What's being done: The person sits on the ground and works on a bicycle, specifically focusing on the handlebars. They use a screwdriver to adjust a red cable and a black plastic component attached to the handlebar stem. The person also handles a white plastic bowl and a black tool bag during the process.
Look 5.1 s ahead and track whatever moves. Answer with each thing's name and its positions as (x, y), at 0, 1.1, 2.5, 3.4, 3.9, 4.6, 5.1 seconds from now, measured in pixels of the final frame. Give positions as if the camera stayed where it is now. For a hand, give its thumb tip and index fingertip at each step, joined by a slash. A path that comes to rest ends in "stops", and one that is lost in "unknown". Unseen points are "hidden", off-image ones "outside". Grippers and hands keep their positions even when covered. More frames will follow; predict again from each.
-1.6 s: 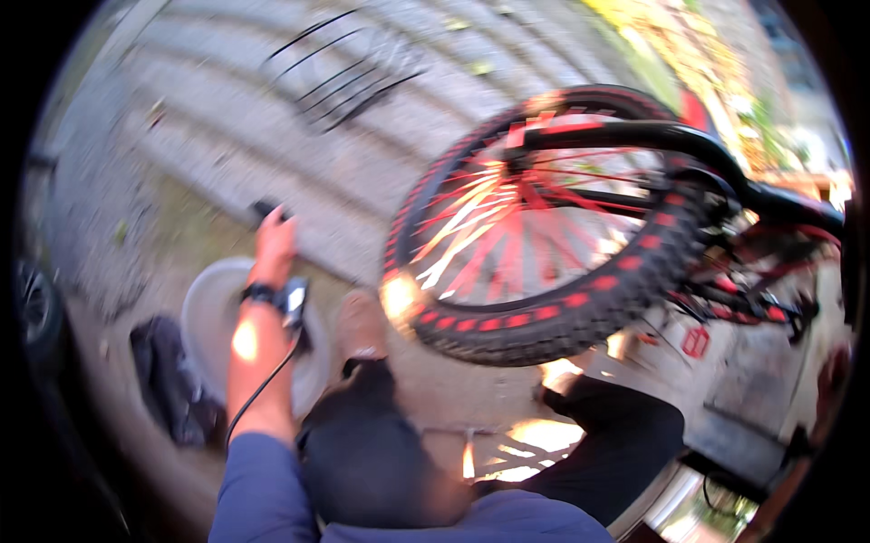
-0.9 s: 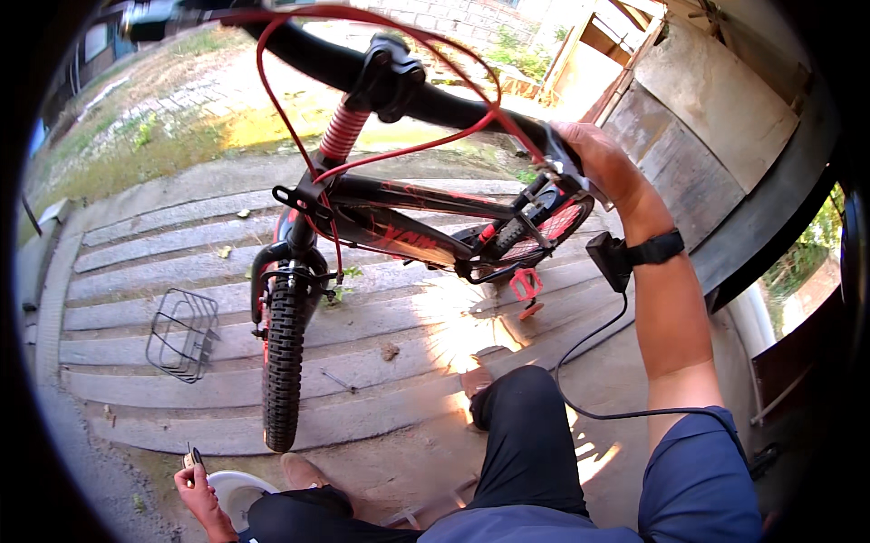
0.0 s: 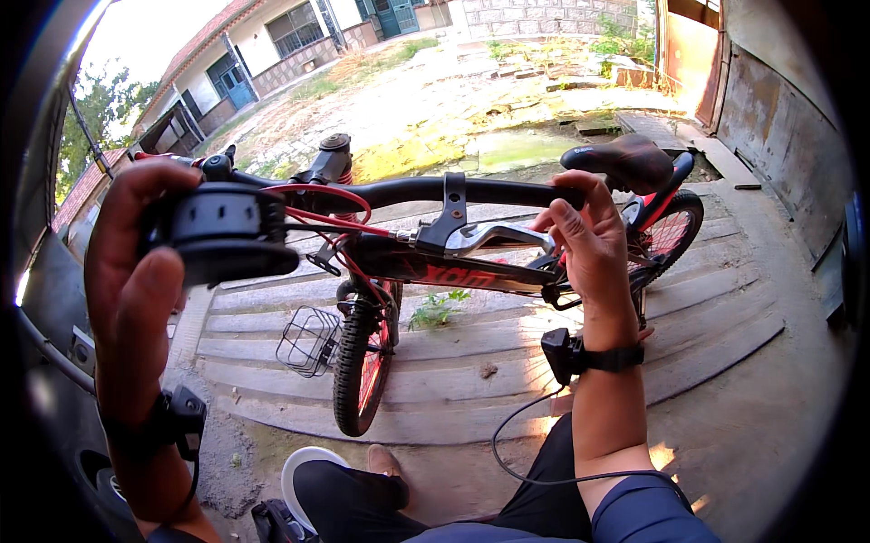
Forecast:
black folding multi-tool: (217, 233) (396, 140) (412, 127) (422, 116) (412, 116) (280, 306) (344, 337)
left hand: (163, 257)/(177, 185) (399, 101)/(378, 87) (446, 80)/(402, 76) (459, 94)/(428, 81) (450, 93)/(400, 76) (215, 286)/(242, 268) (300, 340)/(308, 306)
right hand: (549, 198)/(550, 177) (538, 206)/(536, 179) (469, 228)/(452, 193) (470, 232)/(453, 195) (460, 239)/(441, 206) (416, 369)/(390, 339) (401, 331)/(381, 318)

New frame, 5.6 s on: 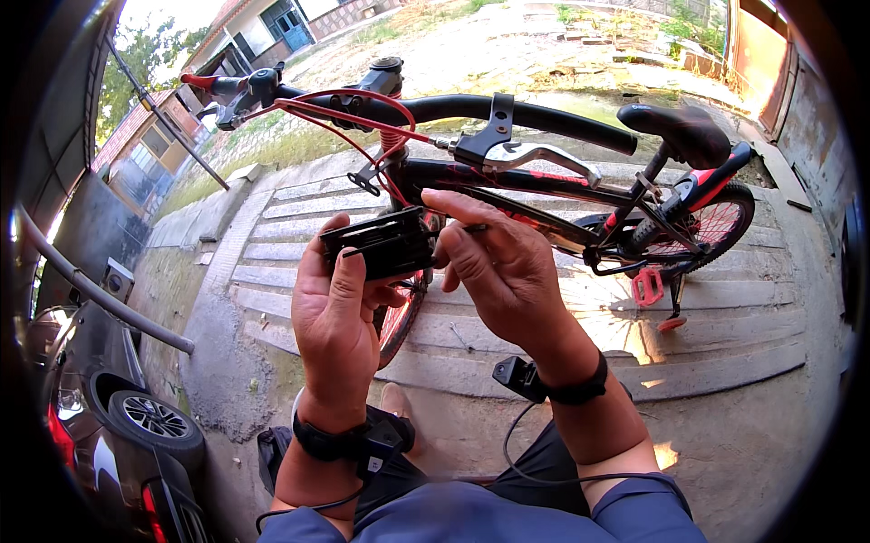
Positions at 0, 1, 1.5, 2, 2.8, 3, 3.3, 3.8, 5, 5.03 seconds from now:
black folding multi-tool: (379, 246) (383, 284) (418, 265) (426, 246) (427, 251) (443, 240) (446, 242) (440, 249) (422, 254) (421, 255)
left hand: (340, 252)/(350, 214) (353, 282)/(355, 219) (406, 275)/(407, 217) (416, 272)/(419, 239) (427, 275)/(412, 260) (440, 288)/(425, 286) (443, 317)/(431, 317) (435, 327)/(439, 310) (405, 269)/(404, 258) (403, 267)/(400, 255)
right hand: (447, 240)/(432, 200) (431, 337)/(420, 299) (424, 278)/(416, 217) (432, 243)/(436, 217) (433, 243)/(434, 225) (446, 225)/(449, 213) (449, 216)/(446, 214) (443, 222)/(439, 219) (413, 289)/(416, 222) (413, 294)/(415, 222)

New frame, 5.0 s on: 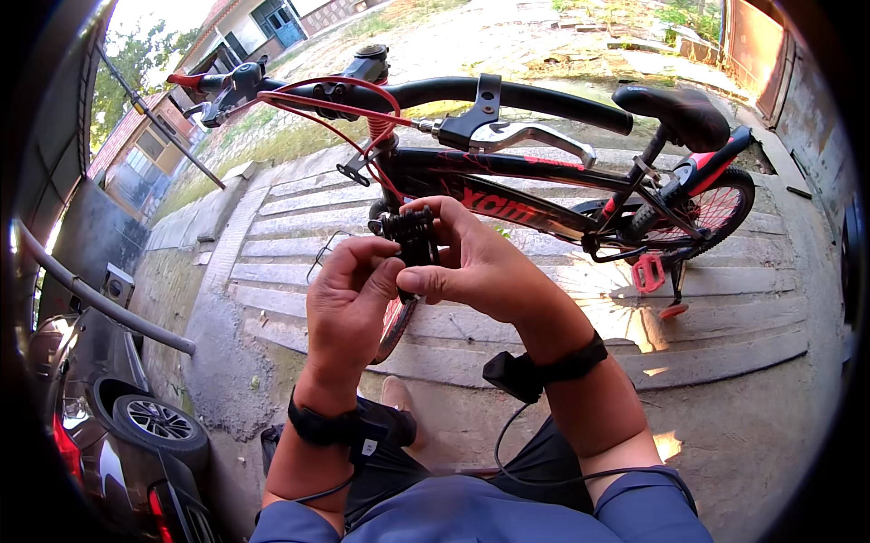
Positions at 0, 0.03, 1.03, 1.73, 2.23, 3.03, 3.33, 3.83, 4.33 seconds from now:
black folding multi-tool: (412, 244) (411, 245) (394, 257) (440, 46) (438, 48) (408, 52) (425, 37) (435, 47) (450, 50)
left hand: (395, 260)/(393, 249) (393, 259)/(389, 246) (429, 289)/(374, 228) (475, 72)/(453, 18) (481, 76)/(461, 32) (381, 83)/(447, 35) (415, 57)/(477, 28) (458, 67)/(479, 37) (484, 64)/(477, 39)
right hand: (403, 281)/(406, 212) (403, 286)/(405, 212) (428, 202)/(388, 225) (677, 134)/(651, 128) (639, 130)/(633, 109) (610, 133)/(605, 105) stops

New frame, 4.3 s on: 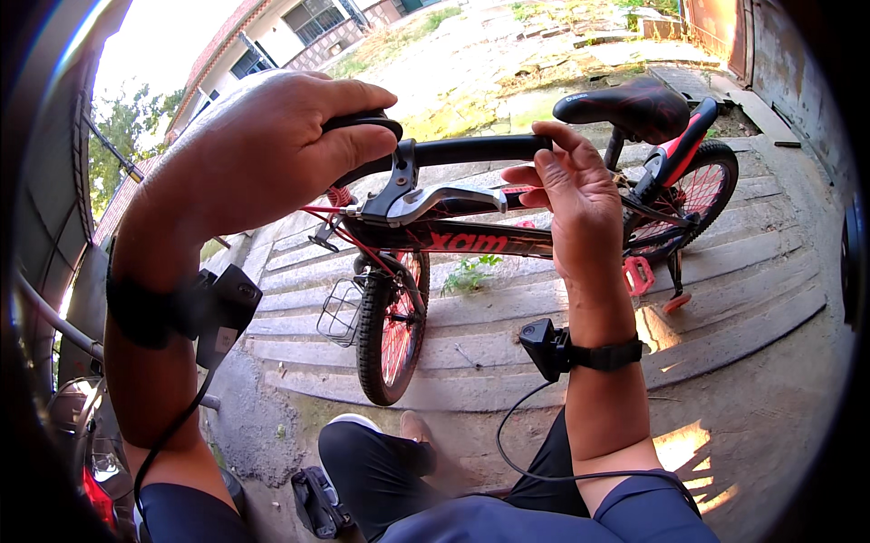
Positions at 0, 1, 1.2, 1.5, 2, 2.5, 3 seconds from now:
black folding multi-tool: (356, 129) (310, 179) (320, 170) (341, 174) (322, 191) (348, 195) (385, 223)
left hand: (383, 137)/(385, 106) (308, 210)/(361, 120) (309, 200)/(346, 124) (321, 207)/(369, 117) (322, 262)/(364, 182) (395, 264)/(385, 169) (349, 233)/(416, 174)
right hand: (544, 150)/(536, 124) (500, 174)/(527, 156) stops

